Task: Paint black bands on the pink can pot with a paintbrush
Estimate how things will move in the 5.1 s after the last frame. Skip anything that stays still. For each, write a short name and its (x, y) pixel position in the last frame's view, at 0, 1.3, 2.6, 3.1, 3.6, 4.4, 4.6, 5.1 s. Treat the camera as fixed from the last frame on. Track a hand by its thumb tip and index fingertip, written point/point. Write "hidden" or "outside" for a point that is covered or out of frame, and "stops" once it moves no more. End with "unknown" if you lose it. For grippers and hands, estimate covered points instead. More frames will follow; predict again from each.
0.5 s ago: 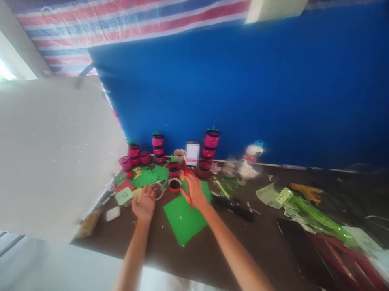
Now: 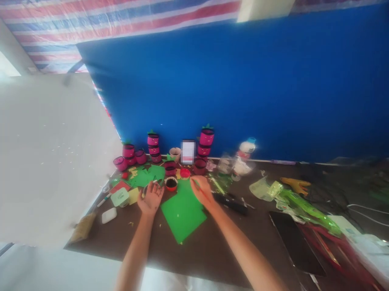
red paintbrush: (201, 191) (179, 224) (153, 237) (154, 237) (158, 235) (199, 204) (209, 185) (207, 160)
left hand: (143, 190)/(150, 181) (164, 188)/(180, 189) (134, 204)/(155, 200) (136, 205)/(157, 201) (139, 203)/(160, 200) (170, 207)/(184, 200) (159, 197)/(160, 191) (157, 189)/(153, 185)
right hand: (193, 181)/(189, 180) (209, 215)/(198, 206) unknown

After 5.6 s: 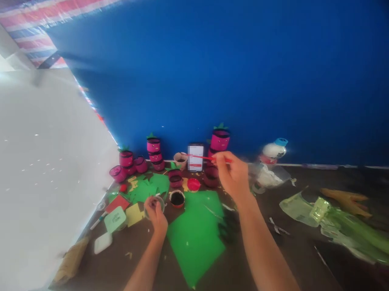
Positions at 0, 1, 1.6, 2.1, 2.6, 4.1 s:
red paintbrush: (205, 158) (183, 149) stops
right hand: (217, 156)/(211, 159) (180, 140)/(185, 143) (178, 138)/(182, 142) (183, 137)/(185, 143) stops

